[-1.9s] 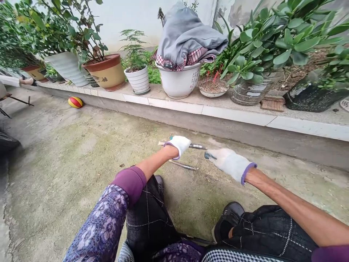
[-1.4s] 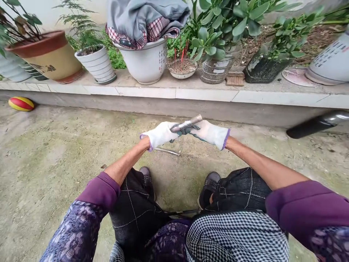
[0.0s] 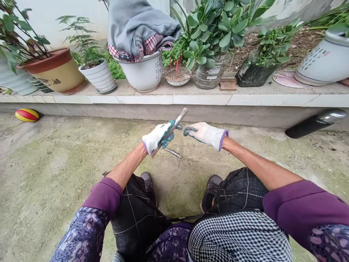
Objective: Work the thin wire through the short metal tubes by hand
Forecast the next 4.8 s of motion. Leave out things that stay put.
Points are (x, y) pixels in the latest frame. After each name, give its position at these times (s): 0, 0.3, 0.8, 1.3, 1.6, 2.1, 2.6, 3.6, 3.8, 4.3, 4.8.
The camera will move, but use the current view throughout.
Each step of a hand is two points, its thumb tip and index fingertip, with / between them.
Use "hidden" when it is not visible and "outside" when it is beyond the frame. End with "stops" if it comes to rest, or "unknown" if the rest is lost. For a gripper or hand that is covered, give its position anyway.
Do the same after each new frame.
long metal tube wrapped with wire: (170, 132) (172, 134) (169, 136) (172, 137) (170, 138) (173, 143) (164, 134) (141, 121) (139, 121) (135, 121) (134, 121)
left hand: (175, 121)/(181, 130) (179, 126)/(178, 131) (179, 127)/(179, 131) (181, 129)/(179, 131) (182, 130)/(180, 132) (185, 148)/(184, 146) (173, 136)/(172, 134) (141, 104)/(144, 106) (136, 104)/(139, 105) (131, 104)/(134, 106) (130, 105)/(132, 105)
right hand: (187, 133)/(185, 137) (186, 134)/(186, 138) (184, 135)/(185, 140) (186, 133)/(185, 137) (187, 133)/(188, 139) (192, 130)/(191, 133) (183, 139)/(185, 142) (193, 130)/(189, 132) (192, 130)/(189, 133) (199, 135)/(199, 136) (202, 126)/(204, 126)

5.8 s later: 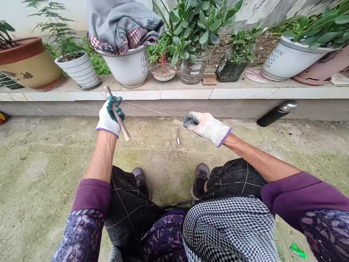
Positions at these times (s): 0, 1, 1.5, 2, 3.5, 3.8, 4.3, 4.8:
long metal tube wrapped with wire: (118, 115) (120, 115) (119, 115) (119, 115) (117, 116) (130, 118) (149, 120) (162, 137)
thin silver wire: (153, 111) (157, 107) (157, 107) (158, 108) (145, 107) (149, 110) (164, 117) hidden
left hand: (110, 98)/(113, 99) (113, 98)/(115, 99) (113, 99)/(115, 99) (112, 98)/(113, 99) (114, 99)/(114, 100) (136, 106)/(133, 105) (160, 116)/(158, 113) (171, 142)/(172, 137)
right hand: (187, 126)/(185, 125) (191, 116)/(192, 118) (194, 118)/(193, 119) (193, 116)/(192, 122) (190, 136)/(185, 131) (186, 119)/(182, 113) (171, 125)/(169, 126) (181, 126)/(178, 128)

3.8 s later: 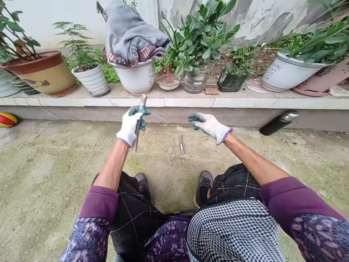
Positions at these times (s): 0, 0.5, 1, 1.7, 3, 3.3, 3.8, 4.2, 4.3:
long metal tube wrapped with wire: (139, 122) (157, 125) (168, 142) (165, 145) (162, 129) (152, 123) (145, 123) (166, 146) (168, 147)
thin silver wire: (157, 116) (171, 123) hidden hidden (177, 123) (172, 113) (166, 122) (183, 138) (184, 139)
left hand: (145, 112)/(142, 111) (167, 121)/(164, 119) (176, 146)/(177, 141) (175, 150)/(179, 148) (170, 127)/(171, 122) (158, 116)/(160, 113) (150, 113)/(149, 112) (176, 150)/(178, 149) (181, 153)/(182, 152)
right hand: (190, 125)/(187, 119) (177, 130)/(175, 131) (185, 131)/(183, 133) (185, 135)/(183, 137) (180, 125)/(178, 133) (182, 125)/(181, 127) (181, 137)/(179, 139) (188, 128)/(186, 131) (189, 127)/(186, 130)

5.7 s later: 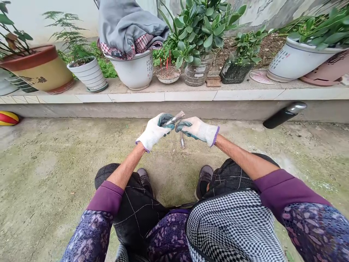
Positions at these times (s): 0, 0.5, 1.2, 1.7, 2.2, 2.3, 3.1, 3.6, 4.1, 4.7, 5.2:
long metal tube wrapped with wire: (162, 127) (163, 126) (161, 130) (165, 129) (161, 132) (159, 136) (149, 118) (166, 132) (159, 127) (168, 109) (185, 104)
thin silver wire: hidden hidden hidden hidden hidden hidden (167, 114) (170, 117) (172, 121) hidden hidden
left hand: (174, 127)/(172, 120) (172, 127)/(173, 113) (171, 128)/(171, 123) (177, 133)/(177, 127) (172, 131)/(174, 128) (172, 137)/(173, 136) (157, 109)/(157, 107) (179, 135)/(178, 130) (169, 120)/(168, 117) (168, 101)/(164, 100) (181, 96)/(180, 98)
right hand: (180, 130)/(179, 132) (181, 130)/(178, 133) (179, 132)/(179, 134) (184, 122)/(182, 126) (179, 133)/(178, 134) (180, 136)/(181, 136) (177, 125)/(175, 123) (186, 122)/(182, 126) (176, 131)/(177, 134) (171, 130)/(171, 122) (189, 112)/(187, 111)

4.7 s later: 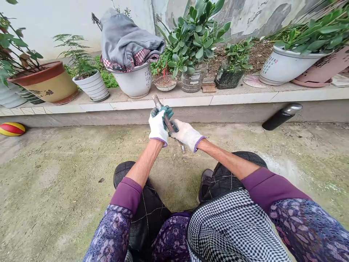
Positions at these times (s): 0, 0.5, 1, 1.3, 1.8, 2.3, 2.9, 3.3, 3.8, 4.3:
long metal tube wrapped with wire: (165, 116) (180, 110) (197, 116) (191, 121) (177, 114) (178, 118) (176, 123) (175, 121) stops
left hand: (165, 109)/(161, 108) (176, 104)/(175, 105) unknown
right hand: (169, 135)/(169, 127) (185, 117)/(183, 116) (198, 116)/(195, 121) (189, 120)/(185, 126) (181, 120)/(181, 122) (182, 125)/(182, 123) (177, 128)/(176, 130) (177, 126)/(174, 129) (177, 126)/(175, 123) (177, 124)/(176, 123)

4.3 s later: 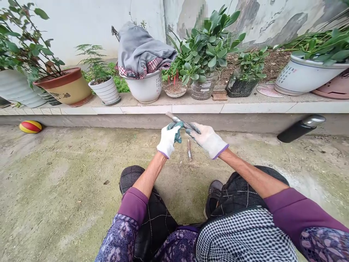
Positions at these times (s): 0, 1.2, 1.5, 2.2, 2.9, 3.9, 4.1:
long metal tube wrapped with wire: (187, 126) (184, 129) (186, 130) (186, 130) (191, 137) stops
left hand: (183, 123)/(179, 128) (184, 125)/(180, 129) (185, 125)/(182, 129) (185, 126)/(183, 128) (186, 127)/(183, 131) stops
right hand: (188, 131)/(187, 130) (184, 134)/(184, 135) (185, 133)/(185, 134) (187, 135)/(186, 135) (184, 136)/(186, 139) (189, 137)/(187, 138) (188, 139)/(187, 139)

